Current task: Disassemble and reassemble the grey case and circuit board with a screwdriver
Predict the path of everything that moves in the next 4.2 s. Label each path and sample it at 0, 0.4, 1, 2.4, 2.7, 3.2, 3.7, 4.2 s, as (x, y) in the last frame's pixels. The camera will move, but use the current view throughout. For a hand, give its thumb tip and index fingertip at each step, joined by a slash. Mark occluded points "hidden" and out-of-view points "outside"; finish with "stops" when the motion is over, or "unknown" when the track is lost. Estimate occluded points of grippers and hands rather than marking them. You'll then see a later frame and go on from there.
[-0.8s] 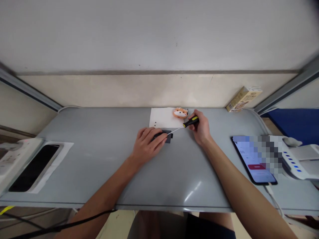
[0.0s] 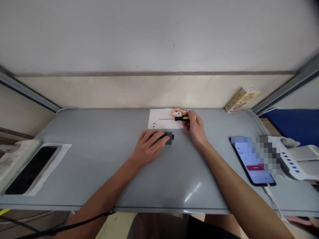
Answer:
black and yellow screwdriver: (179, 119) (171, 123) (178, 121) (180, 125) (180, 125) (174, 122) (176, 121) (186, 124)
small black screw: (154, 126) (154, 126) (154, 126) (154, 132) (154, 134) hidden hidden hidden
left hand: (163, 142)/(168, 139) (155, 140)/(156, 133) (159, 138)/(157, 136) (149, 133)/(156, 132) (151, 139)/(155, 134) (151, 141)/(157, 137) (153, 142)/(161, 138) (155, 140)/(161, 136)
right hand: (190, 110)/(183, 117) (177, 117)/(173, 121) (188, 111)/(181, 118) (188, 112)/(183, 121) (187, 113)/(182, 121) (184, 113)/(178, 120) (187, 112)/(180, 119) (193, 113)/(189, 119)

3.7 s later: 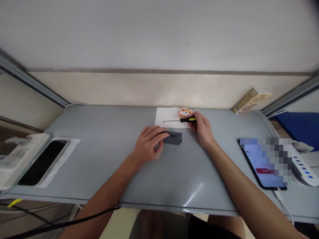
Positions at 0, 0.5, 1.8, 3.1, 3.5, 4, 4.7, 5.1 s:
black and yellow screwdriver: (184, 120) (194, 123) (194, 122) (195, 121) (202, 119) (203, 139) (193, 147) (192, 149)
left hand: (161, 140)/(170, 136) (163, 138)/(169, 134) (164, 140)/(172, 130) (167, 142)/(180, 134) (162, 140)/(165, 130) (162, 132)/(162, 125) (159, 129)/(163, 127) (154, 128)/(160, 128)
right hand: (196, 111)/(188, 117) (202, 112)/(198, 118) (202, 112)/(199, 118) (206, 111)/(204, 116) (217, 109)/(207, 117) (215, 121)/(207, 136) (197, 135)/(197, 148) (194, 137)/(196, 151)

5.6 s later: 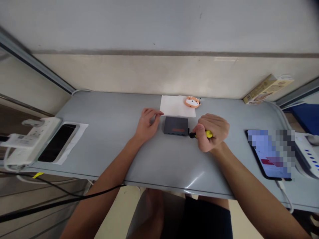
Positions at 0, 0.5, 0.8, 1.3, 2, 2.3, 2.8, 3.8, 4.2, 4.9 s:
black and yellow screwdriver: (194, 135) (193, 134) (176, 138) (180, 138) (180, 137) (181, 137) (201, 130) (199, 132) (202, 131) (208, 116)
left hand: (158, 115)/(164, 116) (160, 116)/(164, 118) (162, 119)/(167, 120) (163, 120)/(168, 122) (163, 121)/(168, 123) (163, 122)/(168, 123) (174, 134)/(180, 131) (176, 134)/(182, 133) (181, 140)/(183, 136) (169, 101)/(168, 102)
right hand: (200, 124)/(200, 138) (199, 123)/(196, 135) (180, 134)/(180, 141) (185, 133)/(183, 140) (186, 131)/(183, 139) (186, 129)/(184, 138) (207, 116)/(204, 131) (205, 120)/(203, 134) (214, 114)/(204, 130) (226, 103)/(213, 111)

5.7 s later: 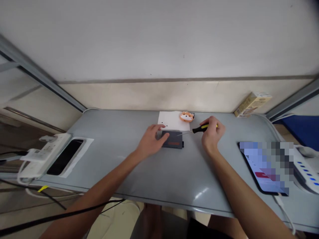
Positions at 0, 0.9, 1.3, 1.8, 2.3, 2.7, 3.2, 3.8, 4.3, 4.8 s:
black and yellow screwdriver: (197, 130) (191, 133) (190, 132) (190, 133) (192, 129) (192, 128) (192, 128) (200, 133) (196, 138) (175, 142)
grey metal case cover: (172, 139) (165, 146) (165, 146) (165, 145) (174, 151) (174, 151) (174, 151) (173, 145) (177, 144) (173, 142)
left hand: (166, 134)/(165, 128) (166, 136)/(170, 135) (168, 138)/(171, 135) (168, 138)/(171, 135) (172, 136)/(172, 134) (173, 132)/(173, 133) (162, 123)/(162, 124) (170, 155)/(172, 136) (174, 154)/(174, 134) (159, 135)/(163, 130)
right hand: (211, 118)/(201, 126) (201, 120)/(194, 130) (200, 121)/(192, 130) (202, 121)/(194, 131) (203, 120)/(195, 128) (208, 118)/(196, 126) (208, 118)/(197, 126) (215, 119)/(205, 132) (206, 123)/(199, 136) (181, 135)/(178, 143)

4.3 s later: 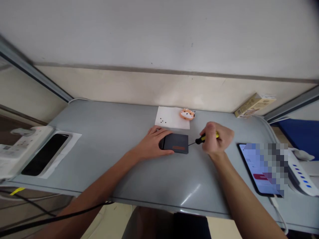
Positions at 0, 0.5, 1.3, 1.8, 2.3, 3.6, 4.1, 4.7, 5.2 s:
black and yellow screwdriver: (201, 140) (177, 143) (201, 138) (189, 138) (189, 138) (190, 138) (182, 125) stops
grey metal case cover: (176, 143) (175, 143) (198, 144) (200, 147) stops
green circuit board in black base tray: hidden (164, 142) (169, 142) stops
left hand: (173, 154)/(174, 133) (157, 133)/(162, 128) (160, 144)/(167, 132) (173, 150)/(177, 136) (173, 150)/(174, 142) (170, 148)/(174, 144) stops
right hand: (213, 124)/(203, 138) (184, 136)/(180, 144) (210, 121)/(204, 134) (199, 127)/(193, 138) (199, 126)/(193, 137) (202, 125)/(194, 136) (188, 112)/(182, 117) (195, 109)/(185, 118) (197, 107)/(188, 117)

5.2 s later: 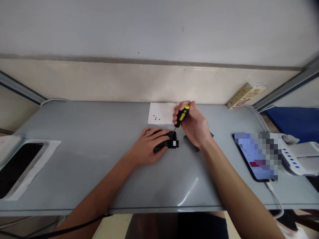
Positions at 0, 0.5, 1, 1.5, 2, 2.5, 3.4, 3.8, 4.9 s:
right hand: (193, 99)/(183, 110) (191, 100)/(185, 109) (191, 101)/(185, 111) (193, 101)/(189, 112) (197, 99)/(188, 111) (200, 98)/(187, 111) (195, 102)/(185, 118) (198, 100)/(186, 117) (197, 99)/(189, 114)

